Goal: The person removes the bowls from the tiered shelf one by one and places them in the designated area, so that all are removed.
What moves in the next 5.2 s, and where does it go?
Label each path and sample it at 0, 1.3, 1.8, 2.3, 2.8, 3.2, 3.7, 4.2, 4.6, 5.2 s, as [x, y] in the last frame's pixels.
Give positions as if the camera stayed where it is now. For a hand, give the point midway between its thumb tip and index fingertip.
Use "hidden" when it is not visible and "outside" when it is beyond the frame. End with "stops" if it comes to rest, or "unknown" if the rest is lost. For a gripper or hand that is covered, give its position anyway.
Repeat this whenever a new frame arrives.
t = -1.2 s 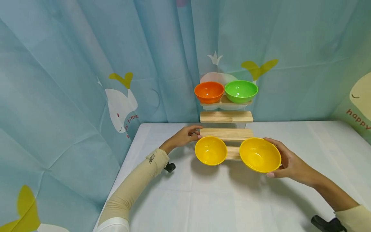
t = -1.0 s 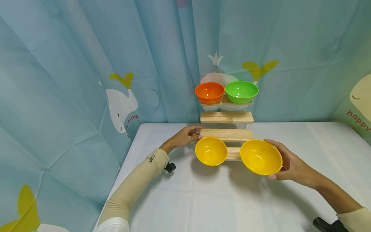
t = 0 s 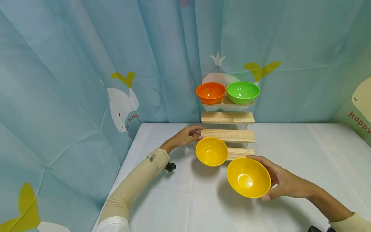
yellow plastic bowl: [249, 178] [222, 191] [213, 196] [207, 195] [197, 194] [191, 194] [185, 192] stops
right hand: [262, 175] [235, 187] [226, 191] [219, 192] [209, 190] [202, 189] [197, 189] stops

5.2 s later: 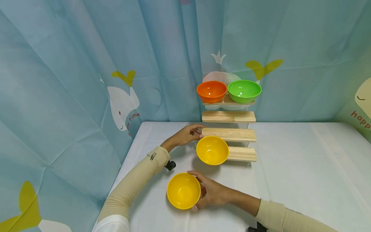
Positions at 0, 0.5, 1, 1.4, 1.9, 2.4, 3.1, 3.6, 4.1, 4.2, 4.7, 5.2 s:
right hand: [197, 188] [202, 189] [215, 191] [231, 187] [246, 176] [247, 158] [233, 152] [228, 150] [224, 150] stops

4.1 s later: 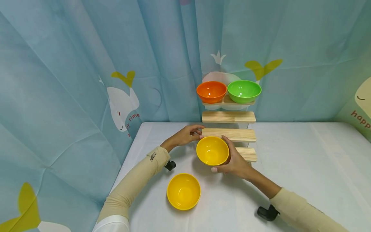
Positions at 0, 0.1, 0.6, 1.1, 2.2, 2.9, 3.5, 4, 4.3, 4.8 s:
yellow plastic bowl: [213, 151] [213, 151] [212, 151] [213, 152] [221, 162] [226, 170] [226, 179] [221, 185] [220, 187] [219, 188]
right hand: [224, 151] [224, 151] [223, 150] [223, 151] [232, 162] [237, 169] [237, 177] [232, 183] [231, 184] [230, 185]

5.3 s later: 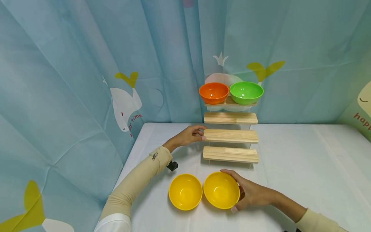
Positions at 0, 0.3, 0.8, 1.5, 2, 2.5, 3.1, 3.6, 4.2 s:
right hand: [234, 188] [234, 188] [234, 189] [234, 189] [243, 179] [258, 153] [275, 114] [276, 93] [267, 88]

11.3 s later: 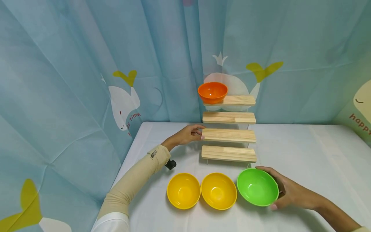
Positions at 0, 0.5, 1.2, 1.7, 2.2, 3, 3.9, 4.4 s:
right hand: [271, 184] [269, 187] [270, 189] [271, 190] [271, 190] [281, 176] [271, 134] [258, 108]

